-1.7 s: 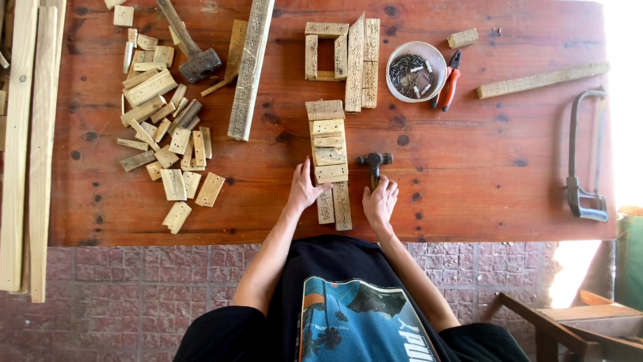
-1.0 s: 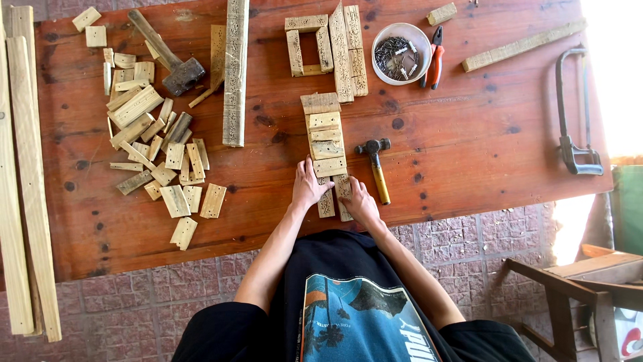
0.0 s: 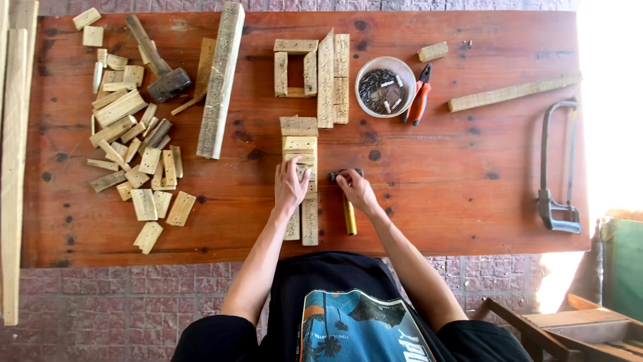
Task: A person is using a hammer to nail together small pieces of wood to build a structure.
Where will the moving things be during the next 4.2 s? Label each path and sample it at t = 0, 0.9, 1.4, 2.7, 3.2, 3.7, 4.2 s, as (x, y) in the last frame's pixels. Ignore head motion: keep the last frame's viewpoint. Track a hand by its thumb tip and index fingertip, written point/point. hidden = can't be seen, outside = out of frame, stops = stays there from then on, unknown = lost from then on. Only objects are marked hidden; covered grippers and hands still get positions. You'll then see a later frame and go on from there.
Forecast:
small hammer with yellow handle: (349, 201) (349, 203) (349, 203) (349, 203) (348, 197) (349, 193) (335, 194)
left hand: (309, 172)/(302, 158) (374, 114)/(371, 117) (364, 119)/(364, 122) (306, 180)/(305, 177) (307, 187)/(309, 187) stops
right hand: (337, 178)/(340, 175) (378, 107)/(377, 100) (376, 106)/(376, 104) (313, 179)/(319, 177) (345, 193)/(349, 198) (341, 201)/(352, 196) (328, 199)/(333, 201)

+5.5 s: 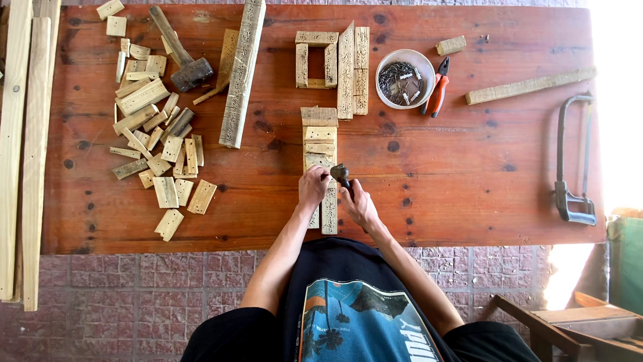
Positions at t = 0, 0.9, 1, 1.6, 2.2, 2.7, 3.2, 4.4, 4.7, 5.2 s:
small hammer with yellow handle: (347, 185) (347, 184) (346, 184) (352, 182) (349, 181) (354, 182) (342, 181) (341, 180) (338, 182) (366, 182)
left hand: (330, 176)/(330, 176) (331, 176)/(330, 176) (331, 176)/(331, 176) (329, 178)/(329, 173) (323, 180)/(318, 177) (325, 178)/(319, 177) (324, 179)/(319, 175) (322, 178)/(316, 172) (323, 180)/(315, 174) (324, 181)/(317, 178)
right hand: (340, 186)/(344, 187) (341, 186)/(346, 190) (342, 188)/(347, 191) (350, 185)/(351, 188) (345, 183)/(346, 185) (355, 184)/(354, 192) (341, 184)/(344, 190) (337, 183)/(344, 187) (334, 187)/(342, 189) (362, 192)/(370, 184)

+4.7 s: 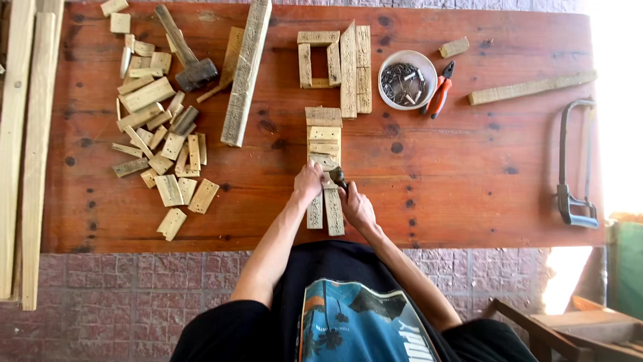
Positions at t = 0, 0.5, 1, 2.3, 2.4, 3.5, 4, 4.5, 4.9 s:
small hammer with yellow handle: (343, 185) (370, 185) (373, 180) (374, 190) stops
left hand: (327, 182)/(319, 177) (328, 184)/(321, 181) (321, 182)/(319, 176) (320, 201)/(304, 184) (321, 202)/(304, 185) (321, 201)/(304, 184) (321, 203)/(304, 184) (321, 204)/(303, 186) (314, 194)/(299, 188)
right hand: (339, 189)/(346, 192) (366, 195)/(374, 187) (369, 191)/(377, 181) (323, 211)/(339, 193) (323, 211)/(339, 193) (324, 211)/(340, 192) (324, 211)/(339, 192) (326, 210)/(340, 192) (334, 202)/(344, 189)

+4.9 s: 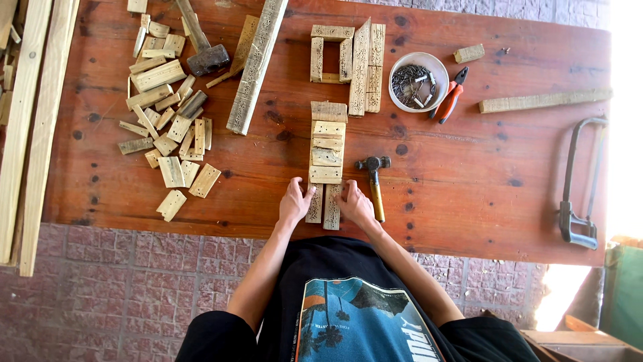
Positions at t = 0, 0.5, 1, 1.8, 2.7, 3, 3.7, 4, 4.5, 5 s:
tan wooden slat with nail holes: (205, 181) (205, 181) (205, 181) (201, 182) (206, 186) (237, 184) (324, 197) (326, 194) stops
left hand: (315, 187)/(301, 180) (301, 182)/(296, 180) (227, 198)/(226, 196) (183, 185)/(153, 173) (185, 188)/(172, 170) (222, 191)/(216, 175) (307, 209)/(306, 188) (311, 205)/(309, 184) (314, 205)/(307, 186) (321, 194)/(310, 182)
right hand: (335, 197)/(346, 184) (309, 183)/(314, 175) (233, 190)/(240, 184) (204, 191)/(196, 166) (214, 188)/(204, 174) (241, 194)/(239, 174) (329, 208)/(338, 189) (334, 208)/(343, 187) (337, 205)/(344, 185) (341, 202)/(350, 180)

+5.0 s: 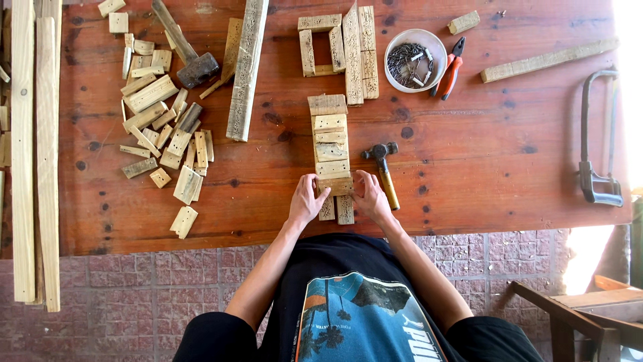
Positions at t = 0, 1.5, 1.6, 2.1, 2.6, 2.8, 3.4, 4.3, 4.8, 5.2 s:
small hammer with yellow handle: (385, 174) (385, 174) (385, 174) (385, 174) (385, 174) (385, 174) (384, 170) (370, 189) (367, 191) (364, 195)
small metal nail: hidden hidden hidden (390, 92) (341, 169) (334, 184) (342, 189) stops
left hand: (330, 190)/(317, 179) (396, 98)/(392, 100) (396, 98)/(392, 100) (382, 116)/(377, 112) (342, 176)/(343, 170) (333, 190)/(334, 186) (344, 194)/(343, 192) (346, 190)/(345, 187) stops
right hand: (351, 194)/(357, 171) (397, 79)/(399, 76) (397, 79)/(399, 77) (388, 95)/(390, 95) (343, 171)/(349, 172) (334, 185)/(340, 188) (376, 183)/(391, 172) (372, 191)/(373, 198) (369, 194)/(370, 200) (366, 200)/(370, 204)

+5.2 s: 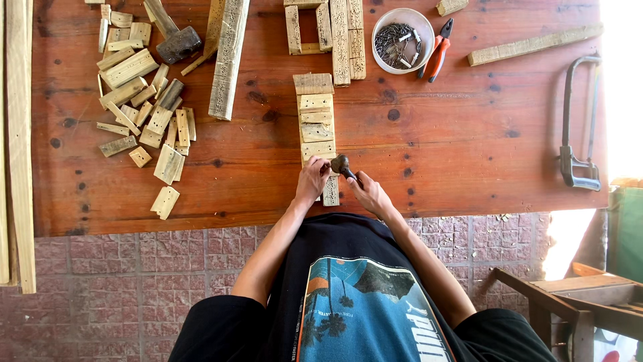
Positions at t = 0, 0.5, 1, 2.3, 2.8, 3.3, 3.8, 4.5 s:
small hammer with yellow handle: (349, 175) (347, 174) (348, 174) (345, 171) (347, 170) (339, 176) (358, 154) (341, 148)
left hand: (331, 170)/(330, 167) (331, 169)/(330, 166) (331, 169)/(330, 165) (323, 169)/(319, 169) (324, 169)/(320, 169) (324, 169)/(319, 169) (325, 167)/(320, 152) (326, 171)/(324, 149)
right hand: (350, 180)/(354, 184) (347, 179)/(352, 184) (348, 179)/(353, 184) (345, 176)/(350, 183) (346, 176)/(351, 182) (339, 184)/(345, 186) (357, 159)/(360, 165) (338, 152)/(343, 159)

